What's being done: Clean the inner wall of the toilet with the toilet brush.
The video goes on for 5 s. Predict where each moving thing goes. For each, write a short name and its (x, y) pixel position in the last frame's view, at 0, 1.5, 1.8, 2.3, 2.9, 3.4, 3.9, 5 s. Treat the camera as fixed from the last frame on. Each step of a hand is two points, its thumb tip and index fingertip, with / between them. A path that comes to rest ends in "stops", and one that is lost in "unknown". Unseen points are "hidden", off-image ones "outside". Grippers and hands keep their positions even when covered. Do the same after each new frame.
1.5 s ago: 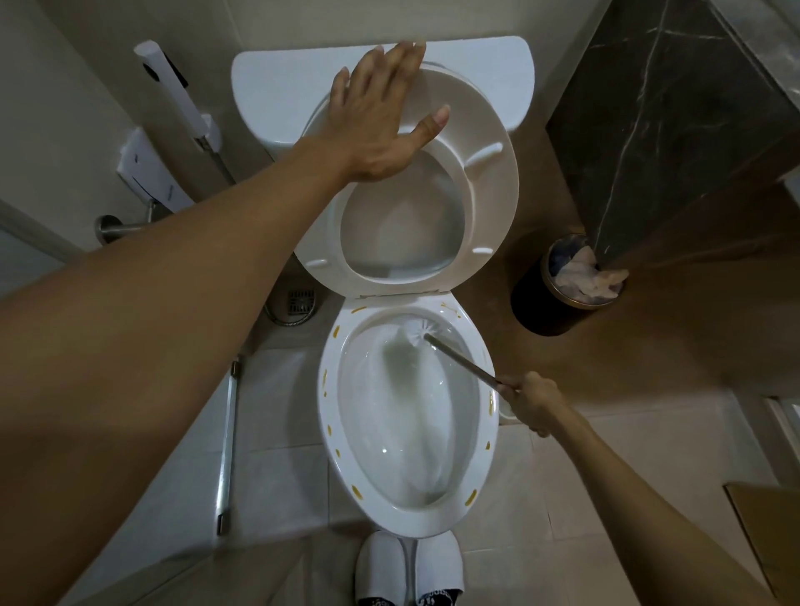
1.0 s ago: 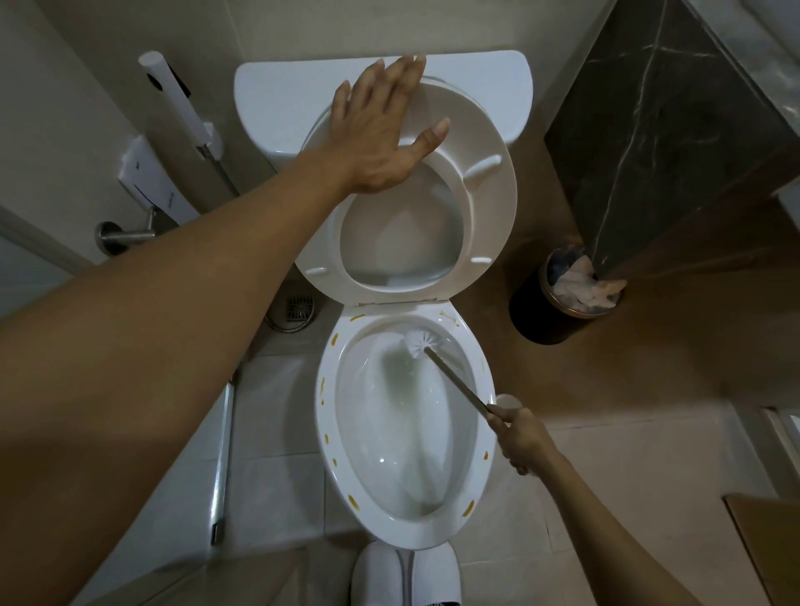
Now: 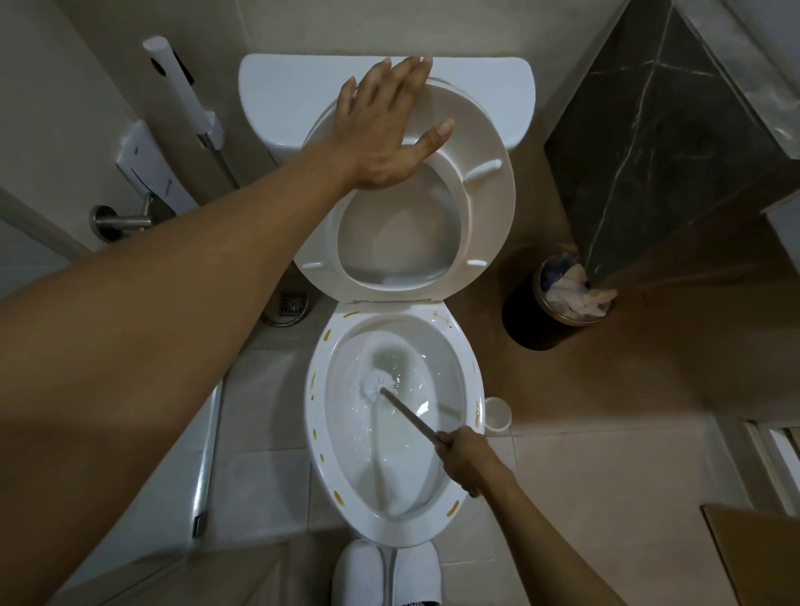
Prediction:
toilet brush with metal handle: (411, 417) (446, 434) (403, 450) (388, 422) (399, 456) (395, 373) (414, 373) (432, 412)
right hand: (440, 438)/(437, 440) (489, 448)/(492, 457) (455, 458)/(445, 451) (435, 435)/(427, 428) (449, 455)/(443, 450) (427, 391)/(426, 399) (438, 397)/(438, 392) (467, 439)/(472, 425)

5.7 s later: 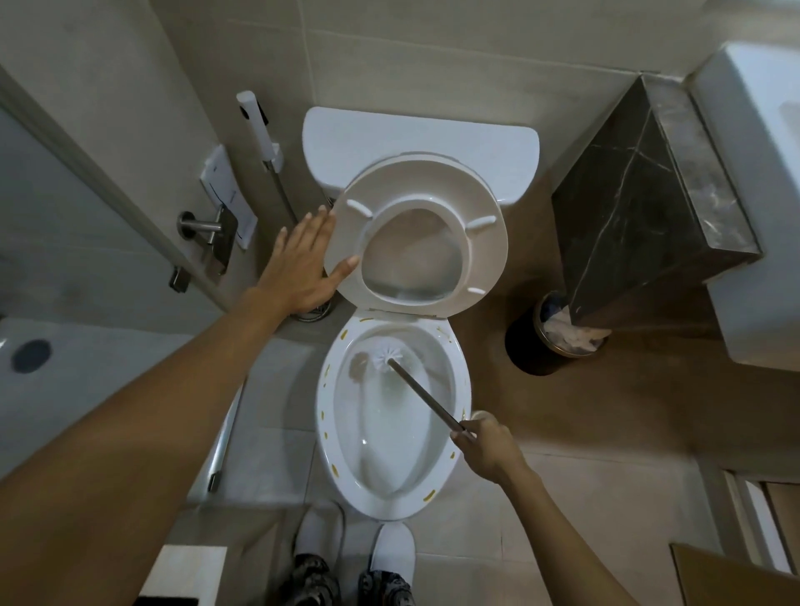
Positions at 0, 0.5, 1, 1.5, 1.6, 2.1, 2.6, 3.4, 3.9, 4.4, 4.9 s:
toilet brush with metal handle: (424, 395) (400, 392) (390, 382) (386, 376) (387, 375) (391, 375) (395, 378) stops
left hand: (354, 258)/(330, 210) (303, 253)/(290, 222) (320, 226)/(314, 199) (328, 214)/(323, 187) (326, 212)/(322, 185) (328, 214)/(324, 183) stops
right hand: (456, 429)/(459, 438) (431, 439)/(426, 444) (403, 433)/(421, 416) (398, 422)/(421, 406) (396, 418)/(421, 406) (400, 414)/(427, 401) (406, 423)/(427, 406) stops

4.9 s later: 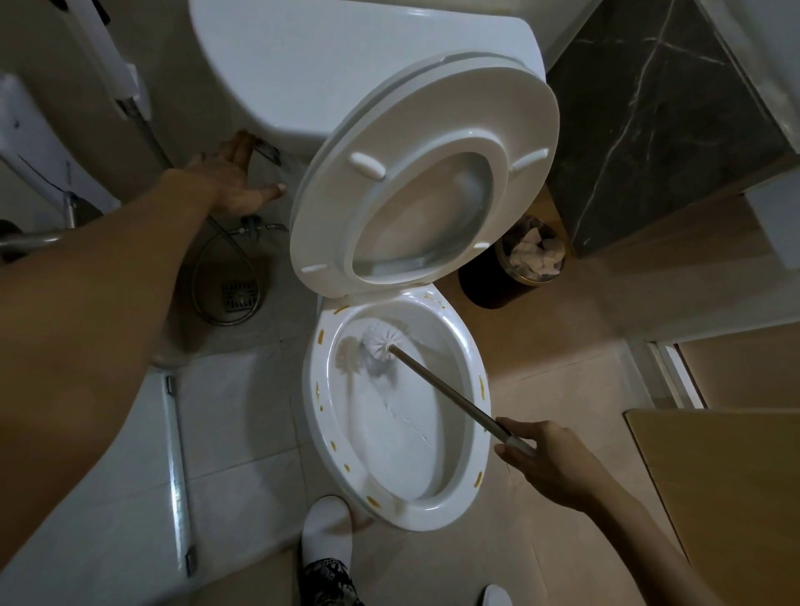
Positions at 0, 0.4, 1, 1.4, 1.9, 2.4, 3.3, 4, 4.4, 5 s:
toilet brush with metal handle: (444, 387) (450, 393) (463, 388) (465, 389) (462, 389) (455, 389) (545, 434) (674, 419) (700, 395) (610, 414)
left hand: (284, 187)/(251, 133) (283, 187)/(250, 132) (282, 189)/(252, 133) (282, 189)/(251, 133) (283, 188)/(250, 132) (272, 185)/(240, 132) (411, 116)/(376, 33) (593, 163)/(583, 109) (579, 174)/(575, 119) (576, 177)/(573, 115)
right hand: (497, 443)/(496, 413) (503, 447)/(501, 416) (516, 443)/(514, 414) (518, 443)/(517, 413) (514, 446)/(513, 416) (510, 444)/(507, 413) (598, 466)/(576, 430) (716, 467)/(678, 436) (737, 458)/(710, 429) (625, 445)/(616, 436)

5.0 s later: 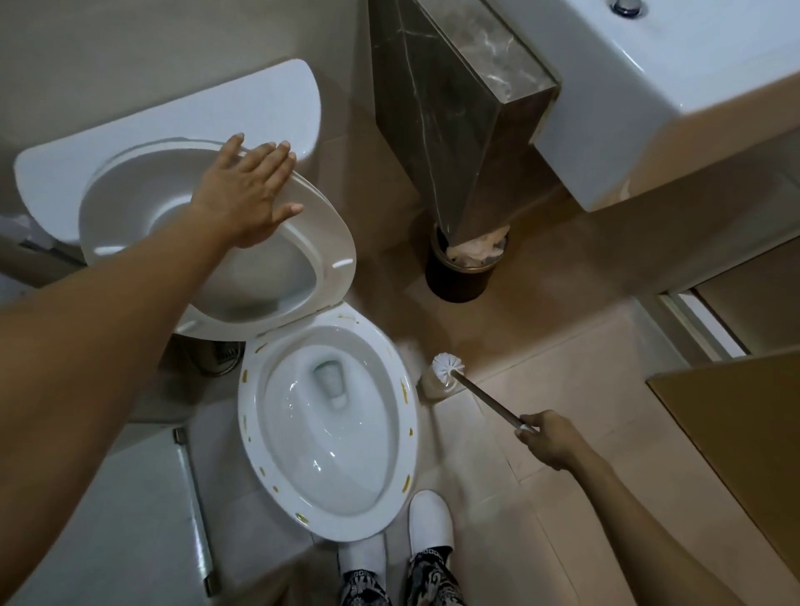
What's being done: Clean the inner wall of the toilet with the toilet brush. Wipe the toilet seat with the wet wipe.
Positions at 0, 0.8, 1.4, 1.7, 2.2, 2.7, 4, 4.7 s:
toilet brush with metal handle: (488, 400) (466, 395) (443, 369) (439, 372) (439, 372) (439, 372) hidden hidden
left hand: (301, 199)/(290, 144) (304, 202)/(288, 144) (305, 202)/(288, 146) (306, 203)/(290, 146) (305, 200)/(289, 147) (283, 174)/(257, 119) outside outside
right hand: (518, 430)/(522, 420) (492, 401)/(503, 395) (458, 364)/(456, 329) (445, 356)/(459, 323) (436, 376)/(456, 341) (444, 320)/(466, 290) outside outside

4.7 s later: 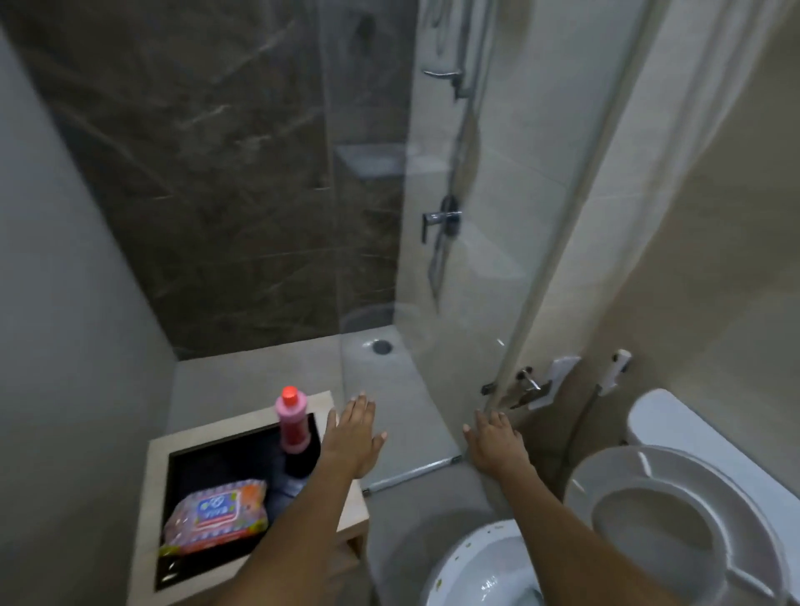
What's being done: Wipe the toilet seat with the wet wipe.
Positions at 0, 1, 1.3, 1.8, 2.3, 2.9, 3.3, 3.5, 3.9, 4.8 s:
left hand: (383, 427)/(371, 394) (166, 495)/(155, 470) (186, 508)/(175, 484) (201, 521)/(188, 494) (197, 524)/(188, 503) (203, 529)/(192, 509) (205, 529)/(192, 524) (205, 529)/(193, 519) (197, 519)/(188, 495) (209, 516)/(201, 488)
right hand: (467, 424)/(479, 409) (251, 459)/(267, 436) (245, 476)/(257, 454) (225, 540)/(235, 506) (233, 539)/(235, 491) (223, 523)/(233, 495) (221, 518)/(236, 498) (220, 513)/(237, 501) (224, 469)/(232, 453) (230, 507)/(235, 494)

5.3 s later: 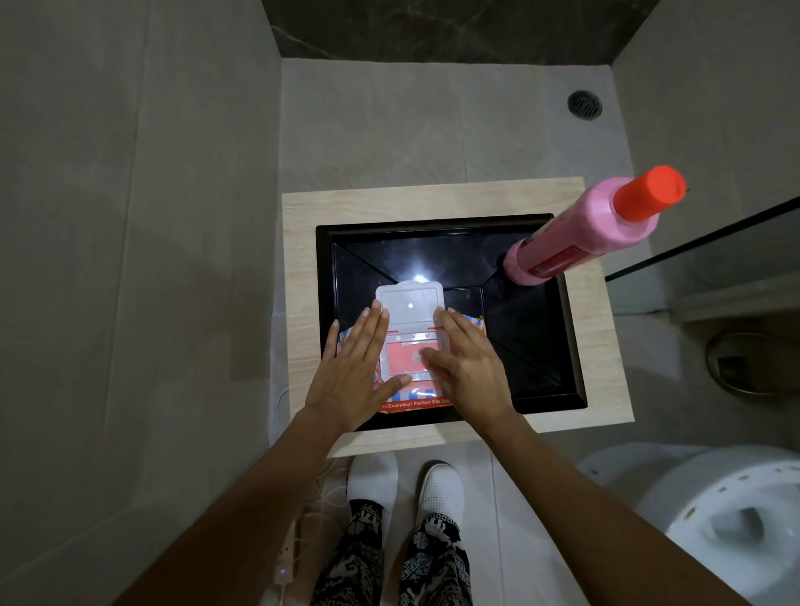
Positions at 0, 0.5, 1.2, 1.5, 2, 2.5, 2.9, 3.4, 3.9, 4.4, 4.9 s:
white wet wipe: (425, 359) (435, 353) (445, 314) (434, 318) (432, 304) (437, 318) (466, 259) (471, 322) (481, 326) (515, 341) (499, 347)
left hand: (412, 373)/(382, 310) (417, 374)/(386, 306) (419, 372)/(388, 301) (420, 373)/(387, 303) (420, 372)/(387, 302) (422, 371)/(388, 301) (425, 370)/(388, 293) (434, 342)/(401, 268) (428, 348)/(405, 308) (458, 419)/(433, 348) (453, 410)/(423, 358)
right hand: (425, 376)/(430, 361) (441, 356)/(449, 336) (495, 261)/(484, 255) (479, 308)/(471, 299) (438, 353)/(444, 326) (460, 322)/(457, 325) (501, 269)/(500, 263) (480, 382)/(483, 342) (494, 370)/(495, 330) (544, 373)/(540, 335) (484, 416)/(489, 372)

